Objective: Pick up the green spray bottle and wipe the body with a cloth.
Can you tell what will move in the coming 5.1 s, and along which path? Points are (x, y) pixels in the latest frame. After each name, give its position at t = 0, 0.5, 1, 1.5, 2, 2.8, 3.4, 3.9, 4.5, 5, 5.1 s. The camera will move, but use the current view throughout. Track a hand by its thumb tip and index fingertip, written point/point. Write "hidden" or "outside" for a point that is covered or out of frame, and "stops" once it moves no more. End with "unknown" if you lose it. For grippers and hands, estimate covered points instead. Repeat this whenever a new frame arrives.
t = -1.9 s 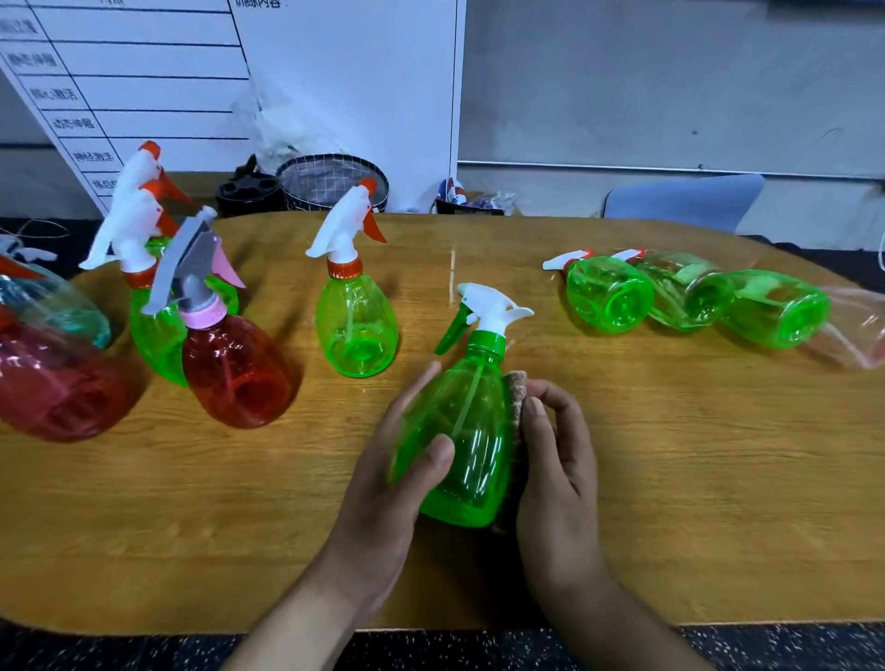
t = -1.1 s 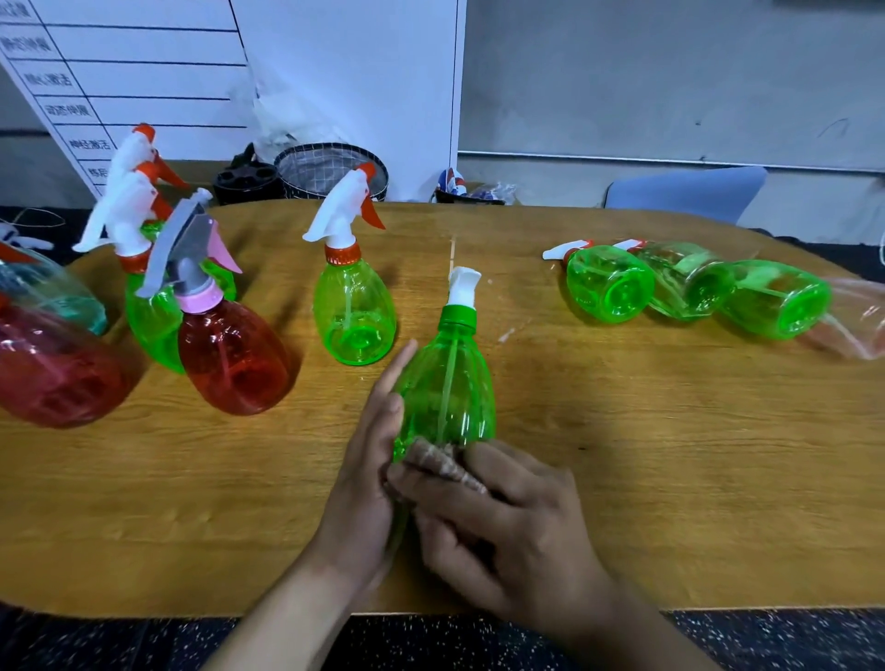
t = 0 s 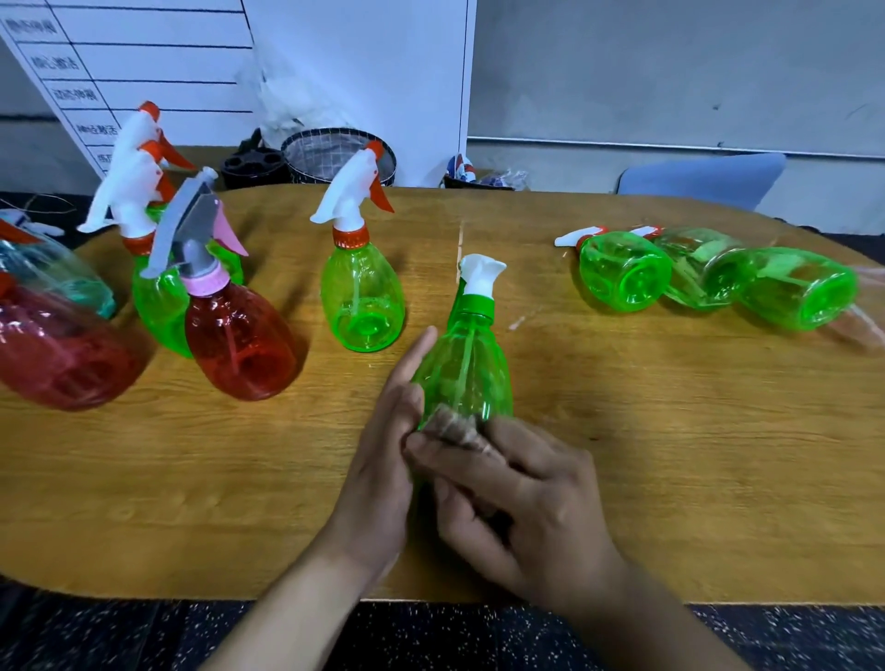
green spray bottle with white head and green trigger: (465, 378) (465, 384) (479, 384) (468, 369) (474, 403) (461, 381) (456, 381) (499, 397) (475, 387) (471, 374) (481, 399)
brown checked cloth: (456, 432) (519, 397) (526, 388) (474, 399) (511, 360) (448, 451) (511, 395) (545, 353) (528, 351) (471, 415) (528, 355)
left hand: (425, 382)/(444, 331) (484, 420)/(446, 330) (442, 399)/(452, 336) (434, 389)/(451, 336) (453, 400)/(470, 348) (422, 387)/(448, 335) (479, 412)/(439, 331) (460, 406)/(471, 347) (444, 397)/(460, 344) (435, 384)/(452, 335) (457, 399)/(470, 351)
right hand: (449, 467)/(425, 430) (535, 380)/(519, 374) (548, 376)/(535, 358) (466, 439)/(449, 397) (507, 387)/(487, 354) (438, 481)/(414, 447) (529, 379)/(510, 358) (563, 347)/(551, 310) (529, 381)/(510, 345) (477, 453)/(450, 413) (530, 389)/(508, 345)

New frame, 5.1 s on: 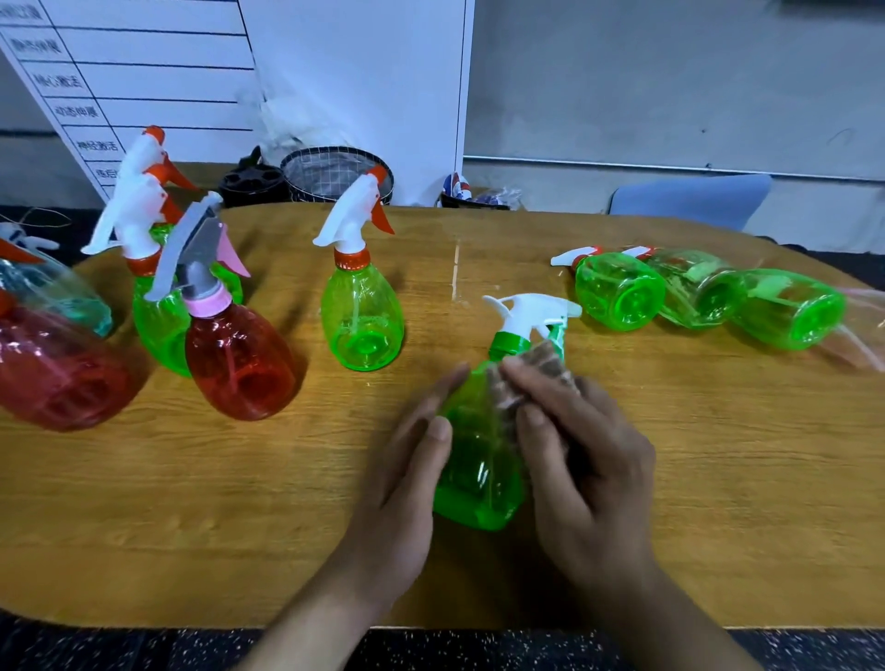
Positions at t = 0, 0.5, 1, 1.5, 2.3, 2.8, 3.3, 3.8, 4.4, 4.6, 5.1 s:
green spray bottle with white head and green trigger: (481, 421) (464, 397) (458, 404) (483, 414) (456, 421) (471, 419) (456, 407) (463, 398) (451, 383) stops
brown checked cloth: (528, 378) (457, 449) (508, 422) (534, 391) (498, 389) (509, 381) (508, 408) (515, 413) (464, 428) (488, 404) (446, 453)
left hand: (457, 422)/(470, 372) (421, 405)/(447, 355) (464, 424)/(434, 353) (462, 430)/(460, 360) (439, 416)/(461, 362) (446, 416)/(459, 360) (419, 405)/(442, 352) (478, 447)/(436, 350) (432, 411)/(434, 352) (439, 412)/(437, 352) (417, 401)/(426, 350)
right hand: (530, 412)/(508, 368) (462, 484)/(432, 451) (527, 404)/(512, 373) (552, 383)/(540, 342) (498, 422)/(476, 381) (516, 401)/(498, 363) (517, 423)/(499, 391) (534, 397)/(508, 380) (472, 462)/(449, 418) (497, 435)/(473, 393) (450, 486)/(433, 431)

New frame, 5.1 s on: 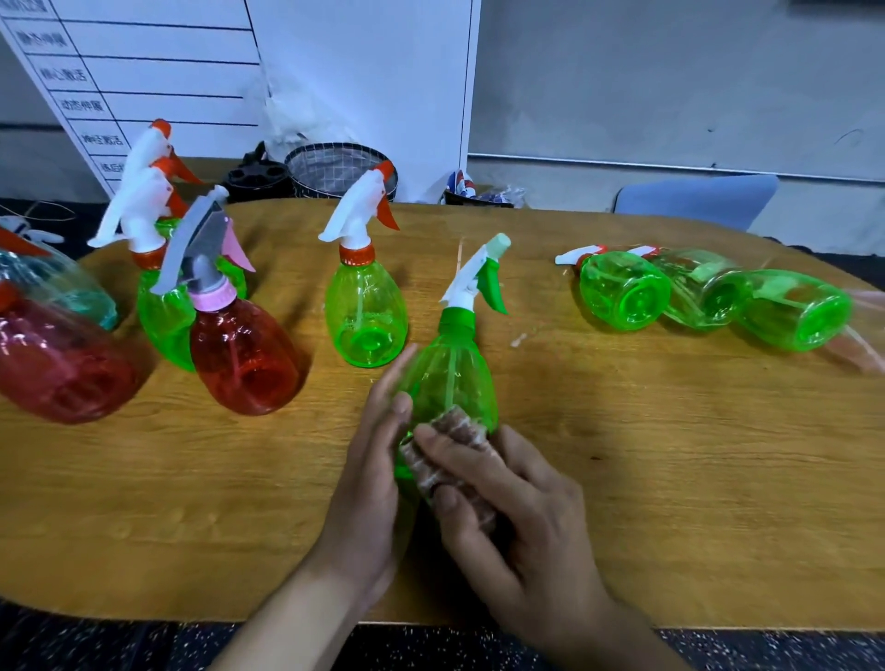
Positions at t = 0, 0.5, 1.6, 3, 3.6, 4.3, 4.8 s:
green spray bottle with white head and green trigger: (451, 382) (457, 389) (451, 407) (469, 393) (471, 398) (503, 411) (521, 425)
brown checked cloth: (449, 450) (509, 417) (487, 385) (524, 397) (535, 385) (587, 341) (604, 324)
left hand: (421, 398)/(430, 347) (486, 440)/(433, 347) (433, 407)/(450, 357) (492, 443)/(435, 349) (491, 453)/(437, 365) (521, 502)/(488, 382) (538, 518)/(505, 387)
right hand: (453, 483)/(436, 428) (526, 399)/(506, 380) (491, 408)/(475, 374) (545, 388)/(523, 358) (524, 381)/(522, 349) (569, 338)/(571, 307) (591, 313)/(596, 287)

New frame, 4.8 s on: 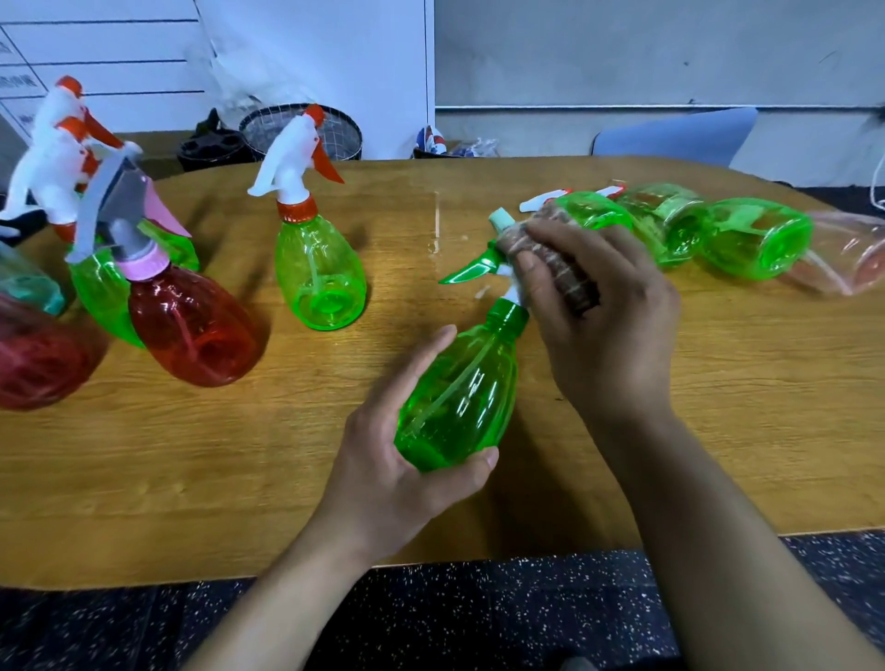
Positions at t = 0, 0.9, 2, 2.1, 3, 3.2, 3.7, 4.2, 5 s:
green spray bottle with white head and green trigger: (473, 369) (468, 371) (465, 368) (454, 363) (434, 345) (415, 337) (435, 329) (422, 340) (419, 332)
brown checked cloth: (550, 260) (516, 276) (562, 306) (570, 322) (574, 333) (506, 380) (499, 409) (480, 354) (479, 373)
left hand: (493, 457)/(457, 333) (490, 458)/(454, 335) (490, 460)/(453, 336) (484, 453)/(445, 334) (472, 427)/(411, 314) (428, 393)/(383, 304) (393, 364)/(386, 299) (419, 376)/(395, 312) (381, 360)/(388, 299)
right hand: (536, 249)/(542, 222) (503, 275)/(508, 245) (538, 258)/(525, 232) (542, 283)/(528, 264) (550, 304)/(540, 289) (503, 358)/(487, 341) (496, 344)/(475, 329) (487, 342)/(473, 325) (488, 344)/(471, 333)

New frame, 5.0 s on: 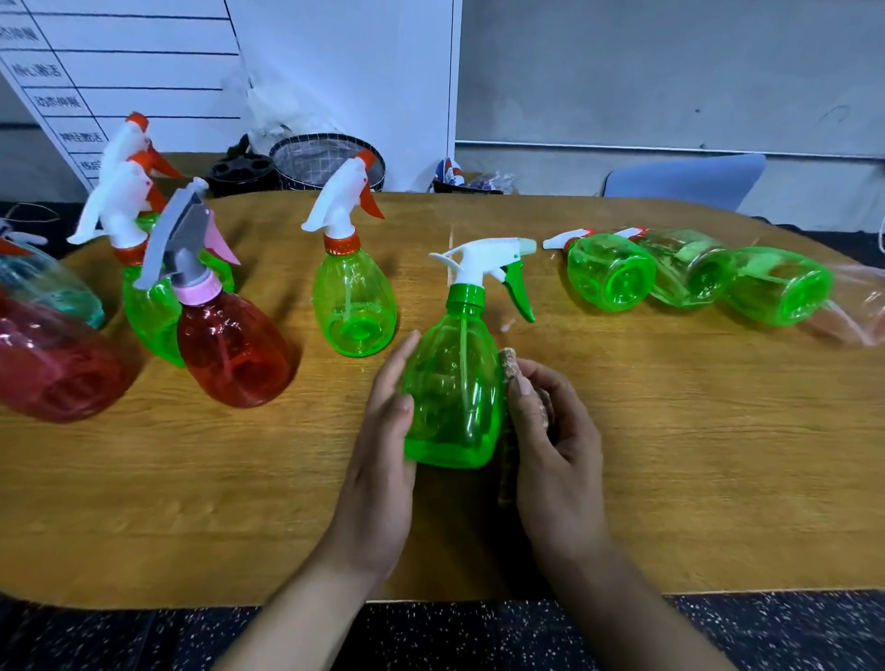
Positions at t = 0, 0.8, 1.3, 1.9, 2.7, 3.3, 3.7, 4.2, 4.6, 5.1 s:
green spray bottle with white head and green trigger: (458, 367) (495, 392) (512, 403) (510, 394) (506, 395) (504, 393) (499, 392) (496, 391) (496, 391) (475, 378)
brown checked cloth: (512, 408) (608, 336) (567, 336) (616, 334) (580, 346) (622, 348) (615, 352) (599, 381) (640, 355) (619, 358)
left hand: (421, 392)/(428, 333) (508, 454)/(472, 353) (522, 472)/(496, 369) (516, 468)/(486, 367) (515, 466)/(485, 367) (511, 461)/(481, 367) (508, 459)/(477, 366) (506, 453)/(473, 362) (504, 456)/(473, 366) (482, 437)/(450, 350)
right hand: (522, 380)/(505, 369) (598, 316)/(601, 298) (554, 336)/(558, 313) (597, 320)/(603, 299) (561, 344)/(566, 319) (598, 340)/(607, 320) (584, 347)/(596, 335) (574, 370)/(587, 369) (622, 330)/(633, 329) (605, 329)/(615, 329)

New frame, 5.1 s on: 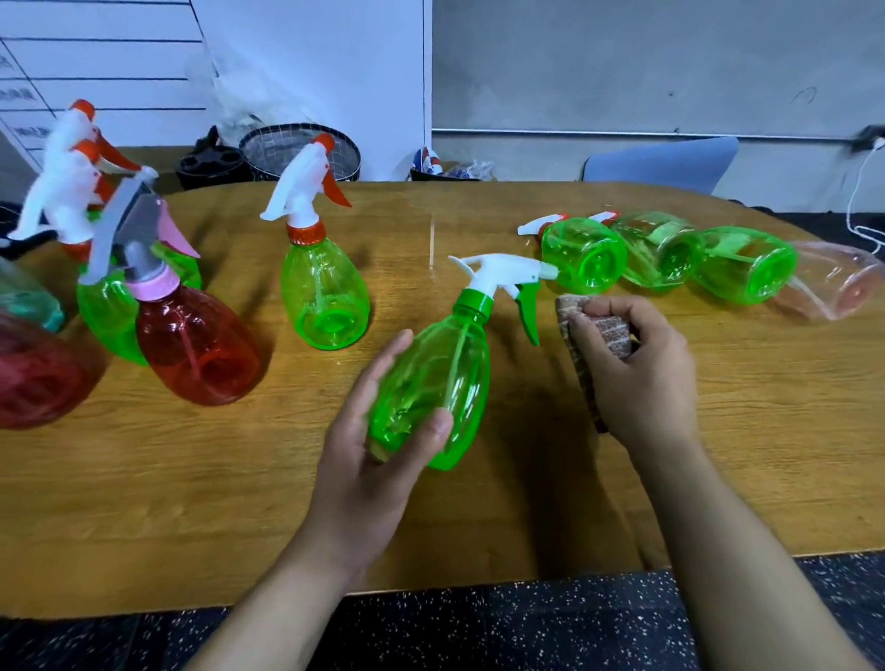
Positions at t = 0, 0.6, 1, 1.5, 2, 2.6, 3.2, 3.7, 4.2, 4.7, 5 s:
green spray bottle with white head and green trigger: (445, 367) (426, 369) (440, 379) (430, 352) (415, 376) (447, 345) (456, 361) (399, 329) (354, 342) (335, 319) (355, 307)
brown checked cloth: (592, 343) (499, 364) (515, 349) (411, 407) (461, 351) (458, 375) (557, 366) (476, 378) (430, 381) (489, 370) (593, 335)
left hand: (453, 426)/(421, 340) (484, 465)/(406, 314) (470, 429)/(410, 323) (426, 396)/(395, 314) (462, 423)/(404, 320) (461, 404)/(421, 310) (475, 417)/(427, 309) (424, 402)/(401, 335) (381, 418)/(317, 309) (371, 375)/(297, 315) (523, 359)/(460, 296)
right hand: (577, 314)/(587, 314) (495, 337)/(486, 334) (509, 355)/(508, 343) (410, 416)/(408, 398) (456, 366)/(457, 348) (455, 391)/(456, 371) (540, 344)/(542, 336) (472, 358)/(464, 351) (419, 359)/(418, 353) (480, 351)/(475, 339) (585, 312)/(582, 294)

